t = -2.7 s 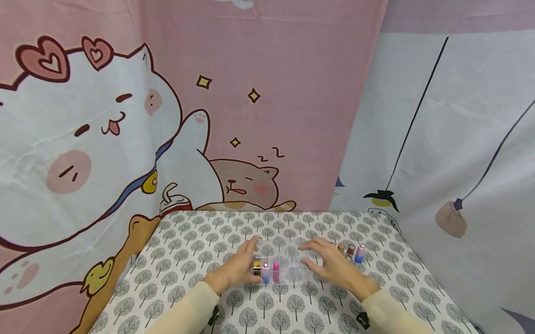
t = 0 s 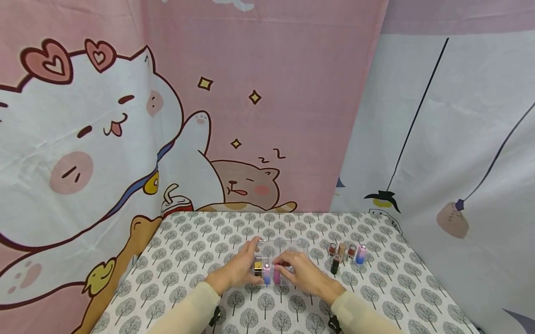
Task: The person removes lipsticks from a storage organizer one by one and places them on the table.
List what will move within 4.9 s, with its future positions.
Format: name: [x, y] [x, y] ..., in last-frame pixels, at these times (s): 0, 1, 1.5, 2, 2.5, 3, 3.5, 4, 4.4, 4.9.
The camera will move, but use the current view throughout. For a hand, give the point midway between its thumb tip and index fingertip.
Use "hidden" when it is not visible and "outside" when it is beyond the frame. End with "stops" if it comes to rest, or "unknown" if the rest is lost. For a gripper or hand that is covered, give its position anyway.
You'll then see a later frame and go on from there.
hot pink lipstick: [277, 274] [279, 267] [282, 263] [290, 258] [301, 254] [313, 251] [326, 246] [337, 246] [345, 246] [347, 252]
right hand: [280, 268] [284, 261] [287, 258] [297, 253] [308, 248] [320, 246] [335, 241] [347, 239] [354, 239] [355, 246]

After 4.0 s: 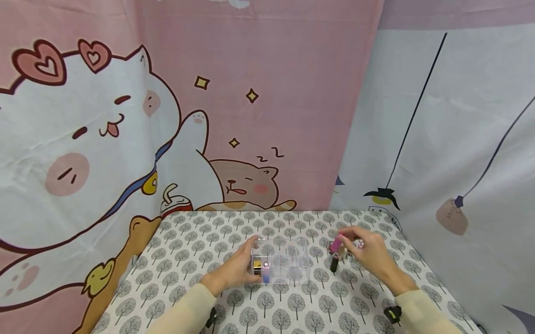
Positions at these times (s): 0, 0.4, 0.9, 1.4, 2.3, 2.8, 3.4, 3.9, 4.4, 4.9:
hot pink lipstick: [336, 245] [344, 244] [346, 250] [345, 255] [343, 262] stops
right hand: [346, 238] [353, 238] [354, 244] [353, 249] [351, 255] [350, 256] [351, 255] [352, 249] [344, 246] [331, 248]

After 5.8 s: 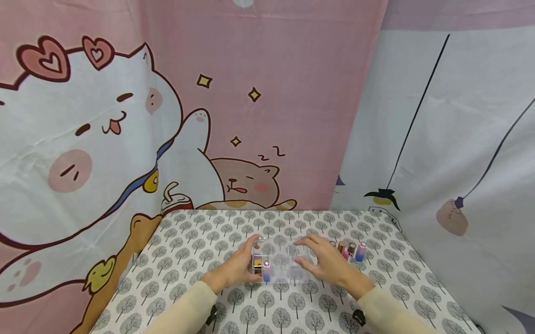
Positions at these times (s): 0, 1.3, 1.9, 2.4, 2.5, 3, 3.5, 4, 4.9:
pink and blue gradient lipstick: [267, 272] [267, 272] [267, 272] [267, 271] [268, 270] [269, 264] [273, 260] [278, 259] [290, 253]
right hand: [301, 253] [269, 268] [269, 268] [270, 265] [270, 264] [273, 259] [276, 254] [282, 252] [297, 248]

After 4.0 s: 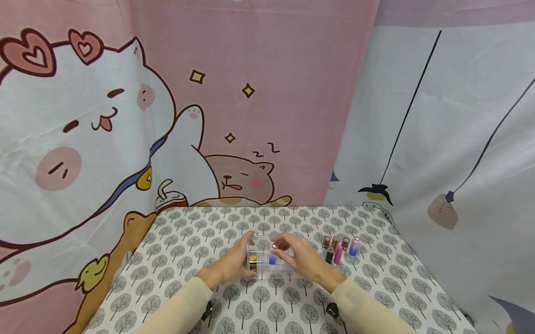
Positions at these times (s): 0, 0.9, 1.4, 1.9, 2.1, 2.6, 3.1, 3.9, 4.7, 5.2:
pink and blue gradient lipstick: [273, 255] [285, 249] [293, 245] [303, 242] [307, 241] [317, 238] [329, 236] [348, 238] [351, 245] [350, 250]
right hand: [277, 248] [291, 244] [299, 240] [309, 237] [314, 236] [326, 232] [339, 229] [356, 231] [359, 239] [357, 245]

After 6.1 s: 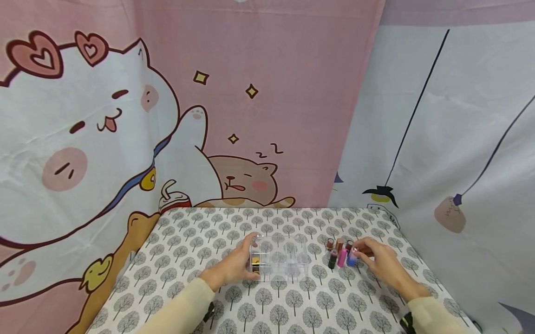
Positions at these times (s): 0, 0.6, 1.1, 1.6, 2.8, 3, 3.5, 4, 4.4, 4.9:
right hand: [360, 252] [360, 253] [361, 251] [361, 247] [330, 244] [323, 245] [303, 249] [284, 254] [273, 259] [264, 263]

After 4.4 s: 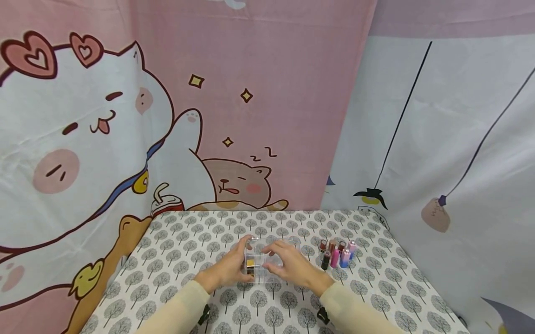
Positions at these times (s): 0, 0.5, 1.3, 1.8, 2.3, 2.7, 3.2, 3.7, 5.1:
gold and black lipstick: [250, 267] [250, 267] [250, 267] [251, 266] [251, 265] [253, 263] [257, 259] [265, 256] [309, 240]
right hand: [268, 260] [259, 265] [256, 266] [255, 267] [257, 265] [258, 262] [263, 256] [272, 252] [318, 235]

